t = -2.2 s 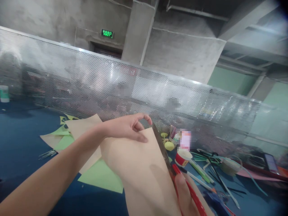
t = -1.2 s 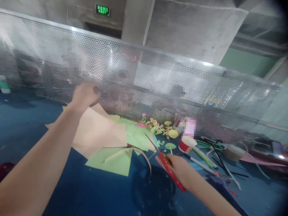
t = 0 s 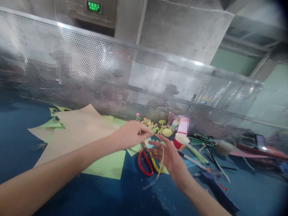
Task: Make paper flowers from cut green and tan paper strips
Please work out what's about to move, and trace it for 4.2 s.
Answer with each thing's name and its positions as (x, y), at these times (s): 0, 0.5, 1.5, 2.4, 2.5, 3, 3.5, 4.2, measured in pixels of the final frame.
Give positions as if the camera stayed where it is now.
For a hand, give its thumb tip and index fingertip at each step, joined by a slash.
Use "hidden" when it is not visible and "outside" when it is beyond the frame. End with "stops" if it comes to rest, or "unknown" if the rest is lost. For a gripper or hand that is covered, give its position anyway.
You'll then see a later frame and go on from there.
narrow tan paper strip: (162, 153) (162, 148) (172, 172) (162, 163) (160, 163) (154, 163) (153, 159) (153, 146)
left hand: (152, 135)/(153, 139) (151, 155)/(151, 157) (151, 150)/(147, 156) (158, 146)/(154, 145) (158, 146)/(154, 145) (154, 146)/(154, 142) (158, 149)/(155, 146) (155, 147)/(154, 142)
right hand: (169, 139)/(156, 136) (165, 147)/(163, 148) (161, 152)/(160, 156) (157, 148)/(155, 148) (157, 149)/(157, 148) (157, 149)/(160, 151) (158, 146)/(162, 150) (157, 152)/(157, 154)

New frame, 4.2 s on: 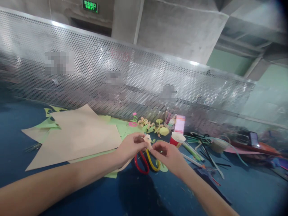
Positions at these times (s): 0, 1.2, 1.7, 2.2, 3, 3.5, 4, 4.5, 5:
narrow tan paper strip: (147, 144) (151, 148) (153, 151) (154, 151) (152, 154) stops
left hand: (149, 145)/(149, 140) (152, 150)/(150, 155) (153, 152)/(152, 153) (152, 151)/(152, 154) (154, 154)/(154, 157) (154, 154)/(147, 157) (155, 154)/(148, 157) (154, 155)/(150, 157) (155, 151)/(155, 157)
right hand: (151, 150)/(152, 151) (156, 143)/(153, 148) (155, 148)/(156, 152) (157, 146)/(157, 149) (154, 148)/(154, 152) (153, 149)/(154, 150) (154, 150)/(155, 151) stops

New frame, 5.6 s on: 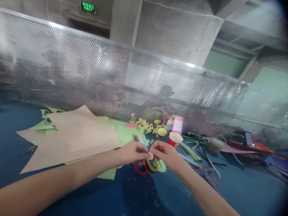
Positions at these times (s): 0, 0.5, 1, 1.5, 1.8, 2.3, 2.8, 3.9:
left hand: (154, 156)/(151, 159) (154, 156)/(149, 157) (151, 154)/(148, 154) (149, 151)/(147, 156) (146, 150)/(148, 156) (147, 154)/(147, 157) (147, 155)/(148, 158) (148, 159)/(146, 158)
right hand: (149, 148)/(152, 152) (151, 147)/(153, 151) (151, 147)/(153, 150) (149, 149)/(150, 152) (151, 149)/(151, 151) (151, 152)/(148, 155) (149, 155)/(148, 156) (149, 155)/(148, 158)

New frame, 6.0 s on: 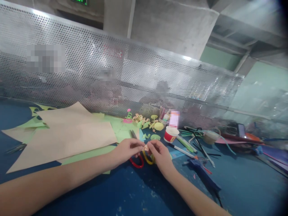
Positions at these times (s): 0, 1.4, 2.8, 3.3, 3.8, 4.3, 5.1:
narrow tan paper strip: (146, 148) (145, 147) (144, 148) (144, 150) (142, 151) (134, 154) (134, 154)
left hand: (145, 149)/(147, 148) (146, 149)/(145, 153) (145, 147)/(143, 150) (146, 151)/(145, 154) (147, 151)/(145, 156) (144, 148)/(144, 152) (144, 145)/(144, 149)

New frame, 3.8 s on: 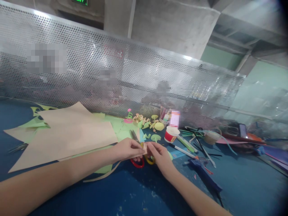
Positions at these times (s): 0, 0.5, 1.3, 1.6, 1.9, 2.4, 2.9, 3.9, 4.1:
narrow tan paper strip: (142, 151) (134, 154) (135, 154) (136, 156) (135, 155) (135, 154) (135, 155) (147, 158) (151, 156)
left hand: (147, 151)/(145, 156) (145, 148)/(144, 152) (145, 145)/(145, 149) (145, 147)/(146, 150) (145, 147)/(146, 150) (145, 145)/(146, 151) (145, 148)/(145, 150) (145, 143)/(146, 145) (144, 144)/(146, 145)
right hand: (148, 144)/(144, 147) (145, 147)/(145, 150) (145, 147)/(146, 151) (146, 146)/(144, 143) (147, 147)/(146, 146) (147, 146)/(144, 145) (146, 147)/(146, 150) (147, 149)/(147, 148) (146, 147)/(148, 143)

